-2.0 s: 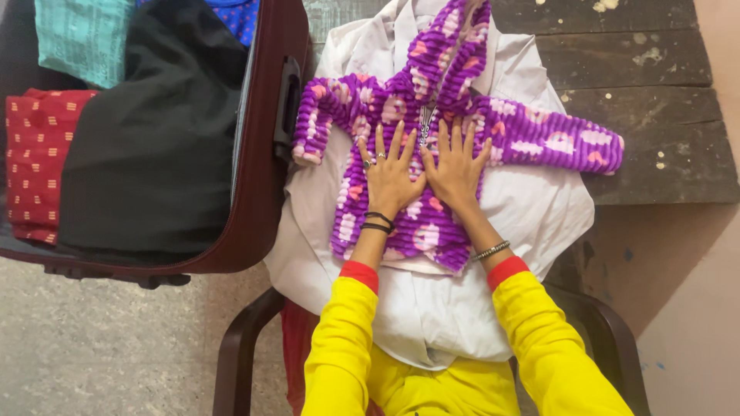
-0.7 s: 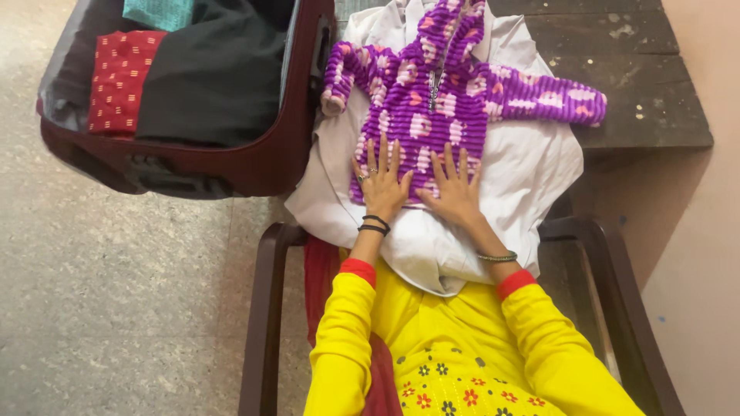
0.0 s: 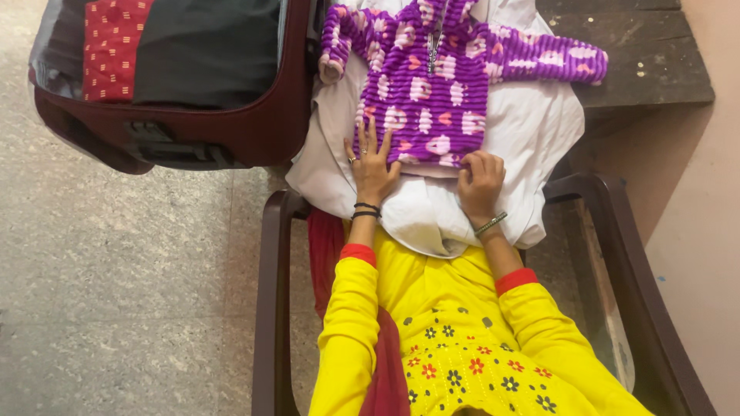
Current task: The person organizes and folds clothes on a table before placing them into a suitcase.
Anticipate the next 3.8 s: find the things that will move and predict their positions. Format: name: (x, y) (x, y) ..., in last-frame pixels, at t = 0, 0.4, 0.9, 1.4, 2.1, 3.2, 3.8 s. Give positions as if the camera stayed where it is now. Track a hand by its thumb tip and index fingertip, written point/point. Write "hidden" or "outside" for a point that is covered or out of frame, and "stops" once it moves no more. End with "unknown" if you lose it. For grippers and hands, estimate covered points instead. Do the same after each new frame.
black track pants: (208, 51) (208, 51) (208, 51) (208, 51) (217, 45) (252, 46) (246, 42)
left hand: (398, 163)/(392, 128) (414, 168)/(410, 142) (385, 143)/(381, 150) (188, 51)/(115, 49) (215, 73)/(218, 54) (226, 35)/(221, 15) (224, 61)/(201, 17)
right hand: (464, 170)/(464, 163) (436, 175)/(445, 150) (450, 166)/(451, 164) stops

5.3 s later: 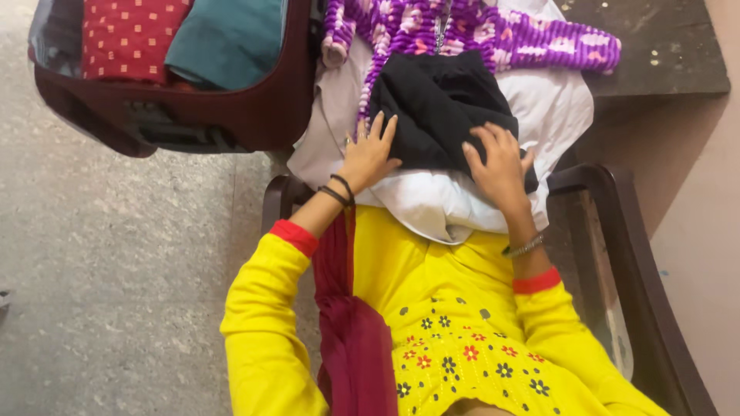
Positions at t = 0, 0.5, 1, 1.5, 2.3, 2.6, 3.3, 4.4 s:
black track pants: (445, 113) (449, 115) (454, 122) (455, 156) (458, 164) (457, 164) (454, 169) (449, 124)
left hand: (397, 162)/(389, 114) (398, 160)/(393, 120) (412, 154)/(443, 132) (427, 236)/(425, 237) (411, 230)/(414, 177) (419, 210)/(412, 180) (421, 93)/(386, 66) (403, 71)/(389, 42)
right hand: (464, 153)/(477, 133) (468, 157)/(479, 135) (505, 184)/(485, 176) (538, 254)/(508, 239) (438, 206)/(445, 173) (444, 212)/(451, 179) (439, 219)/(447, 192) (437, 158)/(443, 133)

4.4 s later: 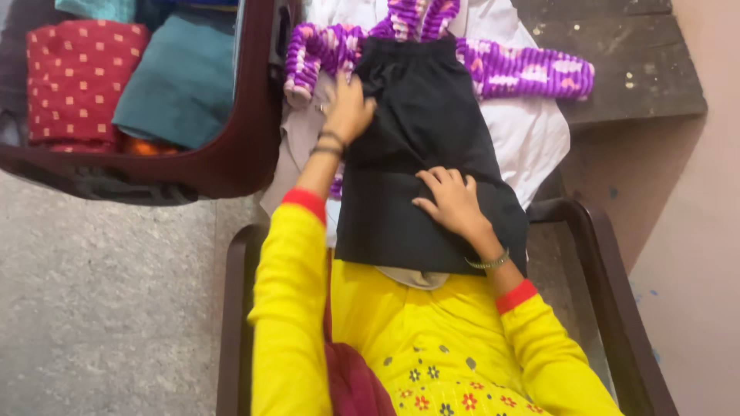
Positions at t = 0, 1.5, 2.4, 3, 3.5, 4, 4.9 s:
black track pants: (425, 159) (424, 201) (429, 200) (429, 201) (420, 191) (417, 135) (426, 164)
left hand: (374, 104)/(358, 75) (374, 310)/(378, 272) (379, 158)/(372, 138) (394, 95)/(356, 66) (429, 63)/(422, 10) (372, 9)/outside (396, 275)/(402, 255)
right hand: (414, 200)/(419, 173) (417, 296)/(415, 261) (412, 308)/(415, 290) (412, 327)/(407, 311) (415, 322)/(409, 313) (430, 308)/(410, 292) (429, 315)/(423, 268)

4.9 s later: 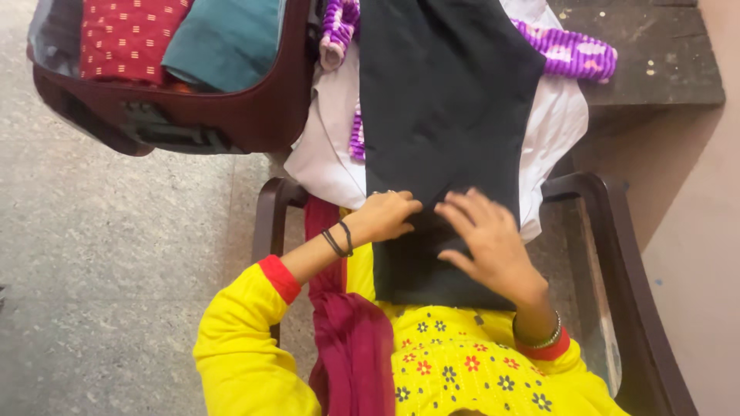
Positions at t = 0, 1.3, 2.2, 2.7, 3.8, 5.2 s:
black track pants: (445, 121) (444, 153) (449, 143) (443, 125) (451, 135) (466, 82)
left hand: (411, 229)/(417, 210) (395, 197)/(371, 154) (412, 185)/(404, 166) (424, 207)/(415, 171) (434, 125)/(433, 118) outside
right hand: (443, 256)/(440, 209) (433, 342)/(414, 316) (365, 121)/(362, 101) (386, 58)/(375, 28) (584, 79)/(593, 55) outside

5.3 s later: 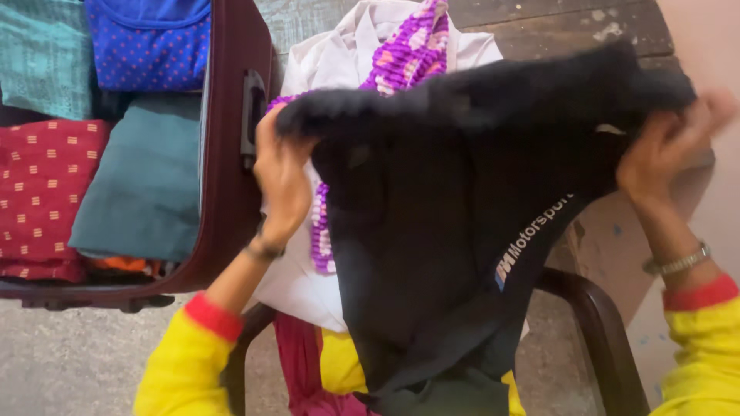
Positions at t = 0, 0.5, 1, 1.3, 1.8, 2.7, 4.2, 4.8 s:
black track pants: (445, 202) (416, 218) (418, 167) (415, 173) (406, 187) (415, 219) (419, 193) (420, 174)
left hand: (292, 127)/(290, 103) (288, 128)/(274, 104) (356, 202)/(348, 162) (366, 303)/(355, 252) (353, 301)/(314, 261) (370, 355)/(367, 333) (292, 162)/(294, 159) (478, 260)/(464, 238)
right hand: (660, 121)/(684, 98) (630, 95)/(656, 75) (483, 187)/(487, 150) (476, 277)/(450, 239) (451, 296)/(436, 292) (419, 352)/(412, 334) (468, 369)/(450, 362) (484, 309)/(490, 295)

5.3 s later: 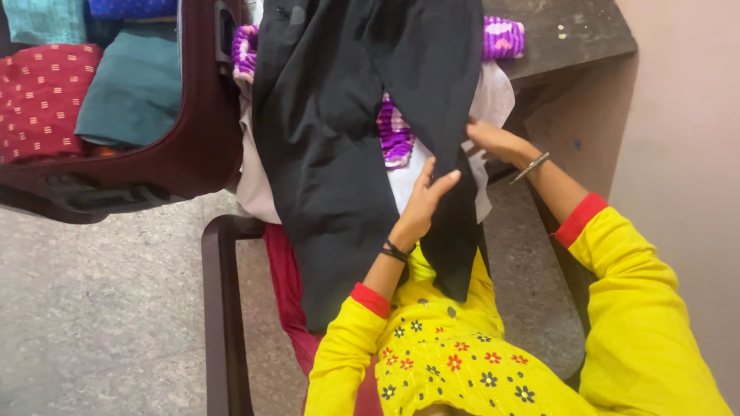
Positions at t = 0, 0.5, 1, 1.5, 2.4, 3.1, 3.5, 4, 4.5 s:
black track pants: (376, 92) (375, 97) (388, 82) (384, 86) (378, 93) (378, 110) (379, 108) (377, 113) (388, 118)
left hand: (449, 175)/(439, 158) (470, 199)/(448, 151) (536, 288)/(526, 205) (491, 328)/(492, 312) (402, 205)/(394, 195) (379, 192)/(367, 176) (376, 198)/(348, 172) (366, 178)/(348, 179) (303, 35)/(298, 31)
right hand: (458, 128)/(454, 126) (497, 135)/(496, 99) (617, 158)/(612, 121) (560, 180)/(560, 144) (426, 141)/(423, 130) (418, 174)/(419, 159) (423, 180)/(419, 168) (404, 191)/(410, 182) (386, 214)/(368, 180)

